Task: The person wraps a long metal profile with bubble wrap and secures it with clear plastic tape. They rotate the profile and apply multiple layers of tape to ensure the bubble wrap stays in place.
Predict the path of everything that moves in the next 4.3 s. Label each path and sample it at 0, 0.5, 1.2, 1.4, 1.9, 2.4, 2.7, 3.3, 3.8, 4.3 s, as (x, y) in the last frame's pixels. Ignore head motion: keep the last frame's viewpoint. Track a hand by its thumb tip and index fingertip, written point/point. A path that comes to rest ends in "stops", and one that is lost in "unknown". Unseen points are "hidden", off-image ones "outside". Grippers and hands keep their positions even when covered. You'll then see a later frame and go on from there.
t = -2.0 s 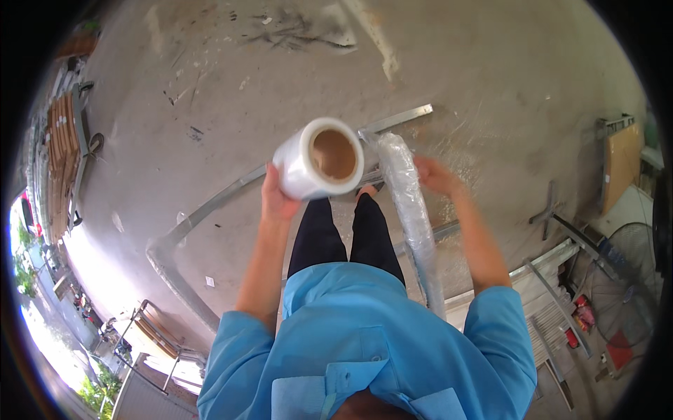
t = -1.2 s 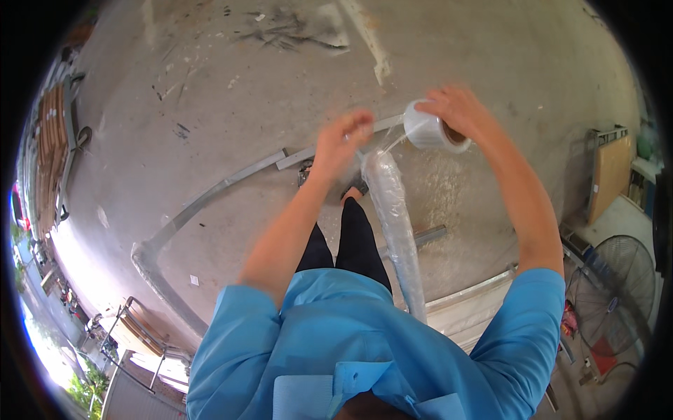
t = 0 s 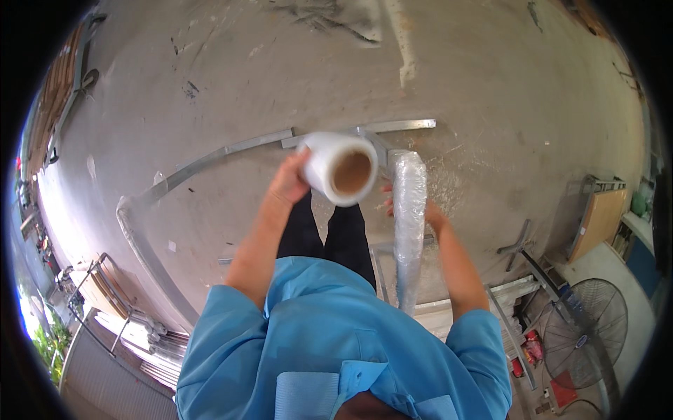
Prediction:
roll of clear plastic wrapping tape: (338, 168) (438, 84) (377, 229) (354, 231) (358, 240) (466, 201) (366, 211) (442, 258) (372, 235) (375, 285)
left hand: (303, 146)/(320, 143) (424, 45)/(432, 54) (357, 235)/(356, 219) (345, 245)/(348, 226) (342, 242)/(349, 225) (489, 179)/(475, 163) (349, 192)/(345, 168) (462, 254)/(447, 241) (345, 257)/(346, 241) (362, 290)/(368, 265)
right hand: (395, 206)/(387, 188) (468, 77)/(430, 56) (403, 225)/(395, 210) (369, 228)/(364, 209) (394, 224)/(405, 188) (473, 209)/(490, 189) (384, 210)/(388, 187) (444, 288)/(478, 249) (382, 226)/(384, 211) (418, 281)/(445, 246)

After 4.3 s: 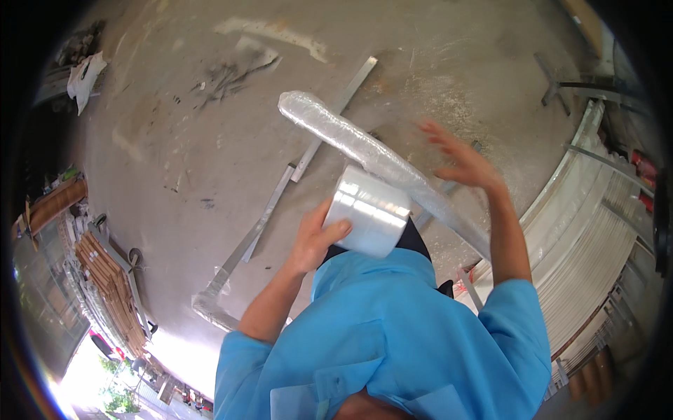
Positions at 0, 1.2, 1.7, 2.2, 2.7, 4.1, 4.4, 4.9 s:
roll of clear plastic wrapping tape: (367, 212) (439, 194) (448, 138) (396, 233) (481, 170) (469, 179) (432, 232) (501, 237)
left hand: (347, 224)/(352, 201) (441, 149)/(435, 157) (367, 197)/(360, 189) (393, 243)/(387, 227) (471, 153)/(464, 146) (419, 218)/(417, 213) (427, 254)/(420, 234) (510, 219)/(499, 215)
right hand: (437, 179)/(425, 125) (465, 196)/(460, 166) (459, 141)/(462, 118) (424, 198)/(411, 174) (488, 169)/(492, 148) (485, 177)/(484, 161) (441, 213)/(431, 205) (515, 231)/(517, 227)

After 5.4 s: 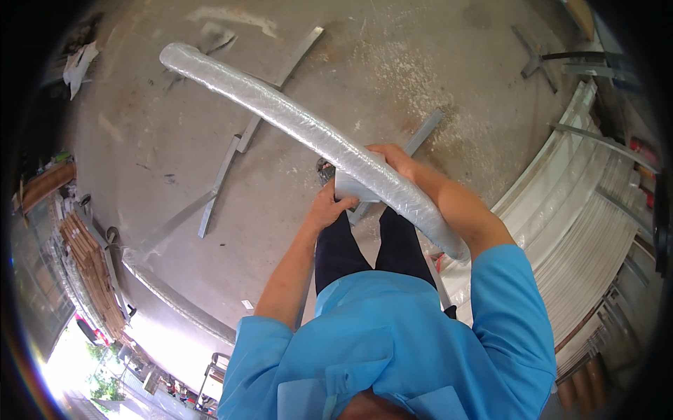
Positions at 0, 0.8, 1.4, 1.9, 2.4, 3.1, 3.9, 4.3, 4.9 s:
roll of clear plastic wrapping tape: (359, 181) (424, 129) (370, 229) (446, 151) (382, 215) (424, 252) (404, 179) (389, 244) (471, 222)
left hand: (353, 199)/(348, 183) (390, 122)/(385, 123) (363, 233)/(359, 216) (424, 136)/(423, 137) (375, 222)/(369, 206) (427, 213)/(420, 221) (383, 212)/(382, 199) (384, 265)/(379, 246) (441, 188)/(442, 188)
right hand: (369, 154)/(360, 153) (444, 128)/(442, 97) (409, 194)/(391, 159) (459, 151)/(459, 125) (396, 196)/(383, 176) (448, 241)/(437, 223) (417, 172)/(409, 160) (426, 205)/(420, 170) (486, 214)/(493, 197)

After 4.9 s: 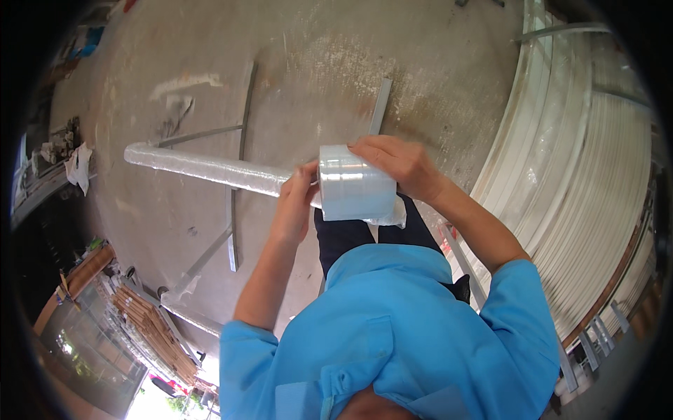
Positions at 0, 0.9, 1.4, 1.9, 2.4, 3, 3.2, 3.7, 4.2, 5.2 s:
roll of clear plastic wrapping tape: (356, 183) (343, 180) (354, 240) (380, 189) (361, 144) (331, 184) (339, 229) (382, 231) (413, 148) (350, 239)
left hand: (297, 167)/(325, 163) (339, 213)/(331, 197) (349, 257)/(345, 245) (357, 190)/(361, 175) (337, 185)/(338, 177) (332, 216)/(327, 208) (333, 231)/(326, 219) (363, 224)/(366, 202) (391, 145)/(387, 148) (331, 224)/(337, 216)
right hand: (370, 167)/(353, 148) (356, 181)/(341, 161) (390, 172)/(379, 145) (417, 191)/(401, 177) (373, 124)/(364, 116) (340, 169)/(331, 163) (349, 181)/(330, 167) (429, 199)/(403, 159) (423, 158)/(406, 147) (367, 236)/(368, 219)

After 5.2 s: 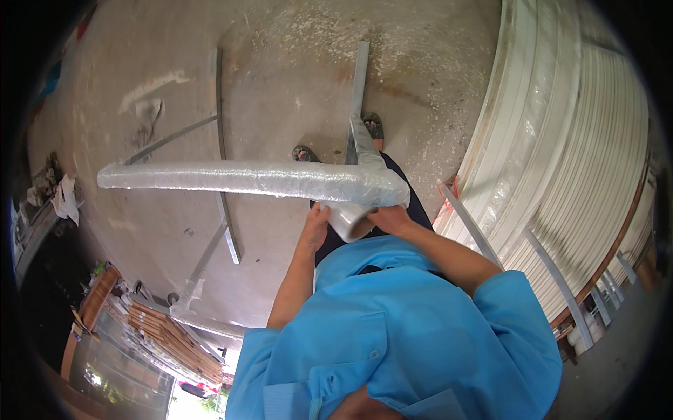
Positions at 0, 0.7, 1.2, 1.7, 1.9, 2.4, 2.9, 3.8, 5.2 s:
roll of clear plastic wrapping tape: (350, 217) (328, 164) (323, 129) (413, 114) (462, 173) (362, 232) (314, 179) (371, 112) (333, 216)
left hand: (328, 205)/(332, 195) (311, 187)/(314, 180) (320, 133)/(319, 125) (352, 137)/(358, 124) (351, 143)/(353, 132) (343, 241)/(340, 213) (317, 194)/(322, 185) (347, 132)/(351, 119) (361, 162)/(358, 144)
right hand: (368, 212)/(366, 193) (382, 216)/(382, 200) (323, 119)/(300, 96) (388, 124)/(387, 120) (438, 158)/(432, 157) (376, 218)/(373, 203) (323, 194)/(329, 182) (339, 131)/(328, 130) (343, 204)/(336, 180)

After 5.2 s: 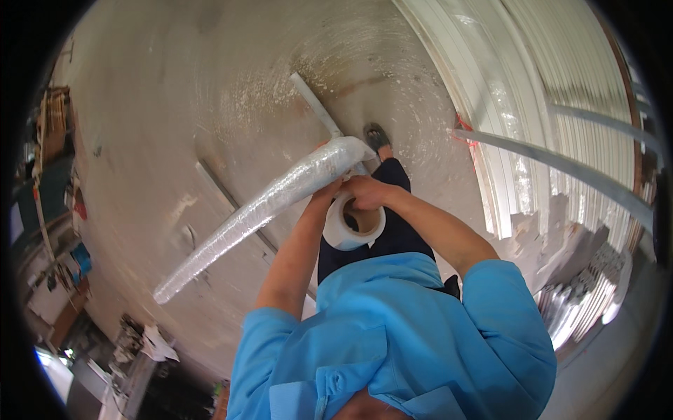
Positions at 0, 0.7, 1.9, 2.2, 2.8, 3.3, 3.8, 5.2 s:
roll of clear plastic wrapping tape: (354, 220) (453, 219) (319, 371) (306, 371) (242, 359) (242, 366) (248, 380) (300, 399)
left hand: (345, 161)/(332, 149) (309, 154)/(311, 146) (332, 387)/(323, 379) (324, 387)/(316, 381) (324, 392)/(322, 387) (294, 343)/(294, 336) (297, 377)/(295, 375) (276, 378)/(286, 379)
right hand: (355, 205)/(335, 190) (448, 209)/(437, 205) (310, 360)/(292, 357) (296, 359)/(296, 358) (234, 363)/(240, 360) (238, 374)/(240, 363) (244, 387)/(246, 378) (297, 399)/(305, 407)

